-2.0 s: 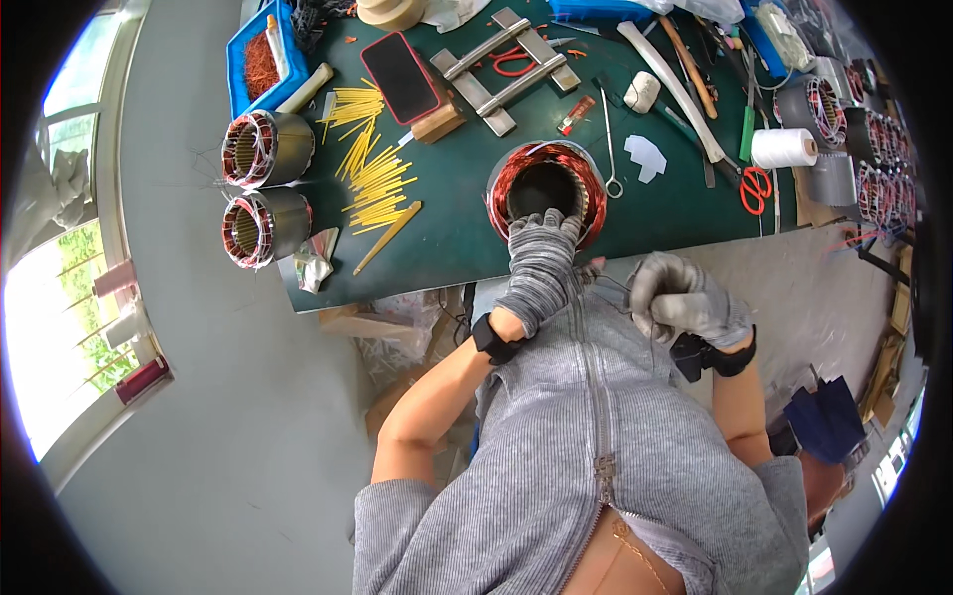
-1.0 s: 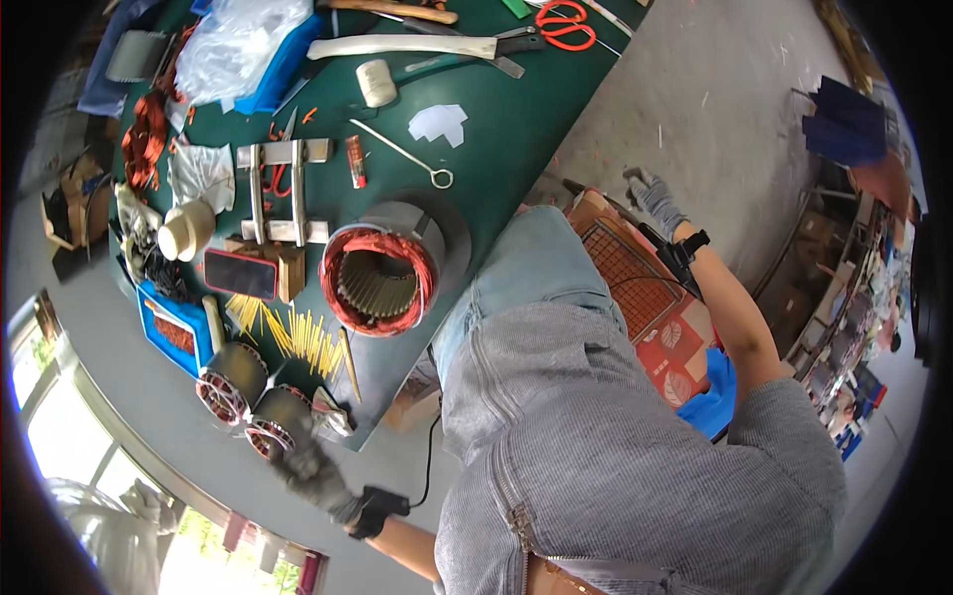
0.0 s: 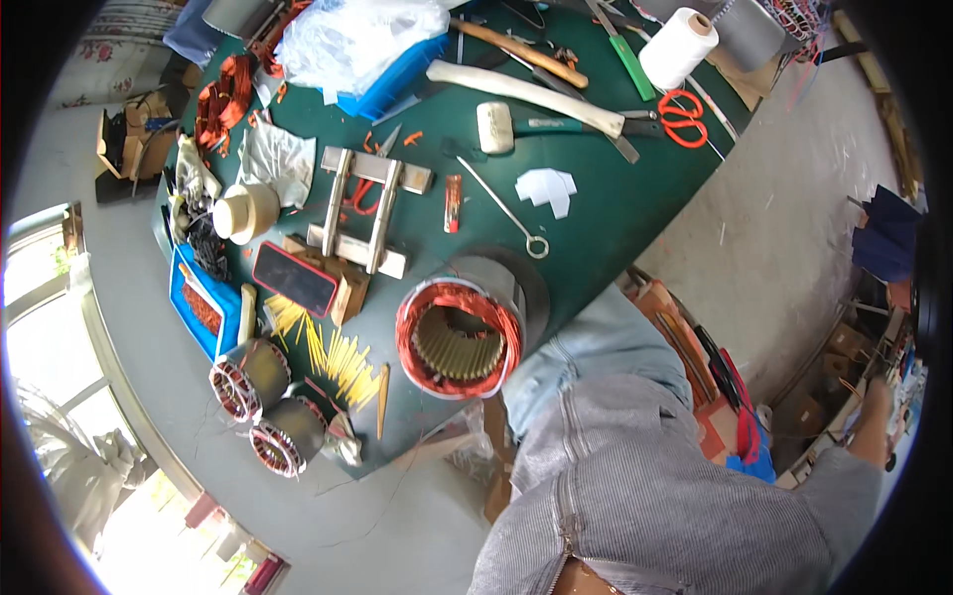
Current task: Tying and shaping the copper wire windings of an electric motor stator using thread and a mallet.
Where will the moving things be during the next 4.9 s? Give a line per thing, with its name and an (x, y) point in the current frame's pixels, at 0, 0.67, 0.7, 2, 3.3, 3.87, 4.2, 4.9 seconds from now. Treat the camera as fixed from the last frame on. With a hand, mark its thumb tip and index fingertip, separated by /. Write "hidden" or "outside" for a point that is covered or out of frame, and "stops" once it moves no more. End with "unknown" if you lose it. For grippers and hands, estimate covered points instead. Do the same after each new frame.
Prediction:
stator with untied copper windings: (463, 327) (463, 327) (463, 327) (452, 327) (443, 310) (448, 306) (447, 307) (463, 313)
metal lacing needle with ring handle: (503, 207) (499, 190) (504, 188) (408, 129) (580, 302) (591, 305) (565, 299) (561, 225)
small dark green plastic sheet: hidden (517, 276) (517, 276) (517, 276) (532, 327) (537, 335) (533, 331) (568, 242)
left hand: (481, 474)/(481, 465) (572, 425)/(565, 401) (572, 428)/(561, 404) (511, 345)/(502, 344) (510, 349)/(512, 336) (522, 345)/(518, 341) (527, 335)/(522, 338) (491, 349)/(481, 352)
right hand: (767, 317)/(772, 306) (543, 219)/(534, 196) (548, 213)/(541, 190) (443, 154)/(447, 133) (651, 286)/(630, 285) (676, 299)/(646, 295) (640, 292)/(613, 291) (581, 239)/(601, 235)

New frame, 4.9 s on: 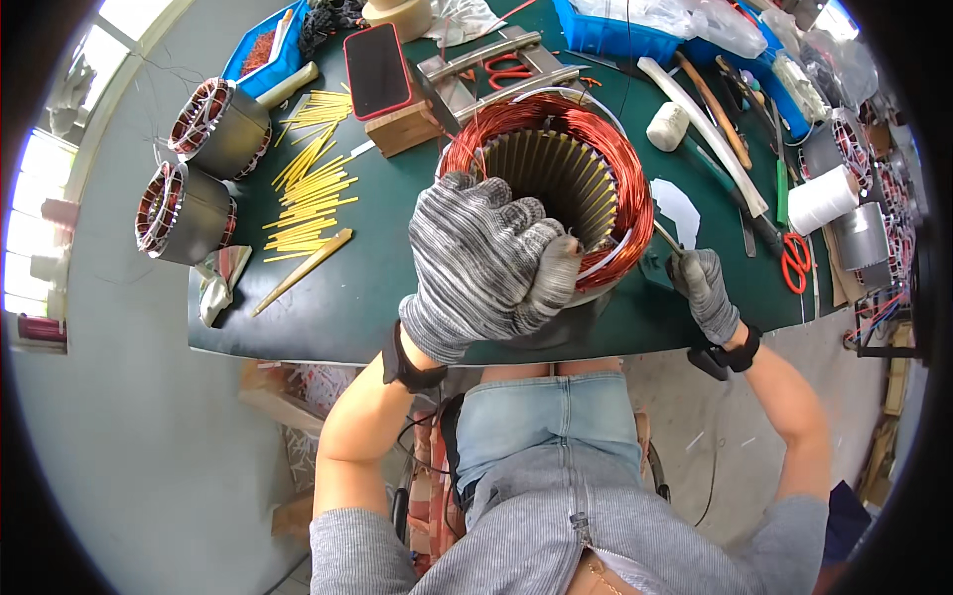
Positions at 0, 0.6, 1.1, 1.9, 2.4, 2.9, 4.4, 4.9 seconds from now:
stator with untied copper windings: (545, 193) (538, 207) (561, 213) (521, 195) (516, 208) (513, 217) (602, 247) (553, 232)
metal lacing needle with ring handle: (669, 238) (703, 230) (658, 291) (655, 242) (677, 252) (723, 186) (654, 290) (659, 258)
small dark green plastic sheet: (657, 268) (578, 170) (528, 246) (635, 272) (680, 285) hidden (547, 282) (579, 264)
left hand: (561, 246)/(540, 243) (611, 247)/(627, 226) (527, 296)/(559, 275) (577, 292)/(591, 250) (531, 257)/(502, 278) (590, 240)/(603, 216) (563, 314)/(574, 293) (589, 315)/(605, 284)
right hand: (686, 259)/(689, 287) (756, 298)/(749, 266) (727, 345)/(718, 322) (708, 278)/(694, 252) (679, 264)/(684, 288) (779, 259)/(761, 246) (712, 327)/(712, 307) (712, 298)/(699, 270)

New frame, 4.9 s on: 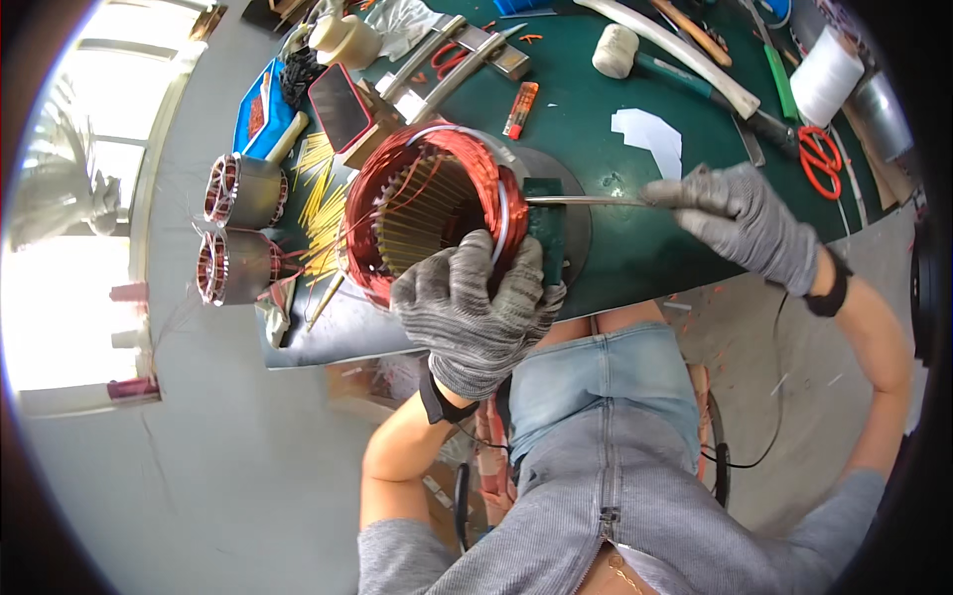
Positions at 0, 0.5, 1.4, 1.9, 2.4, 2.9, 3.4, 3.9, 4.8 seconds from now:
stator with untied copper windings: (442, 216) (434, 223) (449, 248) (439, 218) (455, 214) (449, 218) (458, 214) (455, 208) (455, 216)
metal lacing needle with ring handle: (599, 201) (631, 163) (598, 152) (599, 150) (616, 260) (626, 259) (619, 281) (636, 217) (624, 159)
small dark green plastic sheet: (545, 226) (619, 214) (564, 196) (532, 187) (529, 251) (534, 254) (554, 274) (581, 211) (566, 169)
left hand: (540, 277)/(530, 245) (444, 262)/(419, 250) (362, 122)/(403, 64) (541, 235)/(532, 198) (515, 301)/(520, 289) (503, 317)/(510, 284) (502, 327)/(510, 300) (564, 285)/(535, 258) (519, 306)/(493, 279)
right hand: (683, 229)/(650, 201) (673, 168)/(690, 178) (640, 170)/(649, 174) (670, 169)/(674, 155) (718, 311)/(695, 279) (754, 301)/(712, 270) (751, 338)/(703, 301) (705, 247)/(692, 220) (670, 175)/(675, 179)

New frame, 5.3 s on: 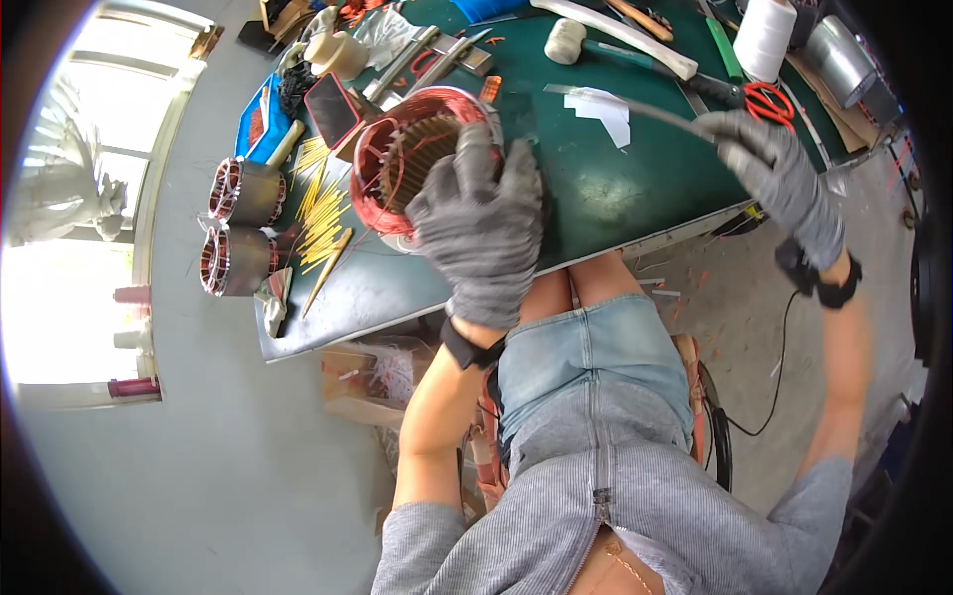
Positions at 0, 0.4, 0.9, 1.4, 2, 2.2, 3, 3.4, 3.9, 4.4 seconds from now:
stator with untied copper windings: (435, 167) (434, 175) (436, 165) (463, 157) (452, 150) (440, 156) (444, 151) (457, 144) (476, 134) (481, 138)
metal lacing needle with ring handle: (640, 107) (584, 200) (562, 199) (621, 143) (592, 137) (648, 132) (588, 152) (611, 154) (654, 119) (642, 133)
small dark green plastic sheet: (517, 116) (502, 198) (502, 212) (512, 175) (523, 133) (526, 120) (515, 167) (563, 164) (608, 163) (613, 160)
left hand: (523, 167)/(522, 148) (475, 239)/(476, 215) (487, 238)/(488, 208) (462, 201)/(434, 187) (523, 194)/(527, 152) (513, 162)/(513, 138) (489, 210)/(496, 168) (518, 210)/(513, 170) (463, 192)/(438, 176) (458, 190)/(442, 185)
right hand: (727, 149)/(706, 133) (694, 238)/(663, 206) (662, 245)/(629, 215) (649, 147)/(670, 154) (640, 158)/(639, 153) (727, 155)/(707, 142) (690, 180)/(657, 154) (660, 174)/(640, 164) (659, 120)/(691, 152) (645, 145)/(648, 148)

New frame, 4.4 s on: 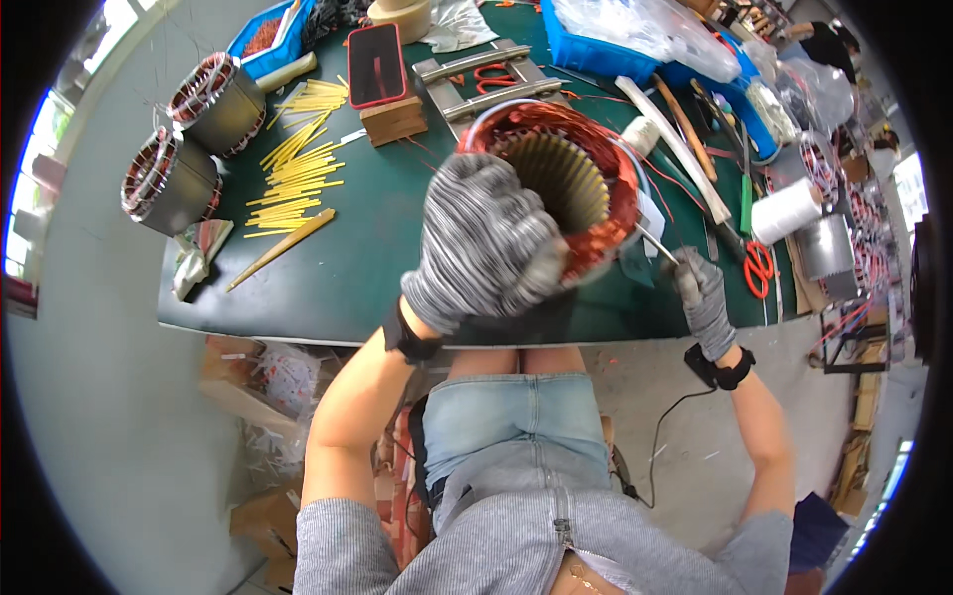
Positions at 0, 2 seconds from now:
stator with untied copper windings: (548, 193) (502, 196)
metal lacing needle with ring handle: (658, 245) (705, 227)
small dark green plastic sheet: (637, 263) (644, 195)
left hand: (553, 253)/(538, 239) (638, 292)/(646, 249)
right hand: (674, 266)/(670, 266) (654, 235)/(649, 206)

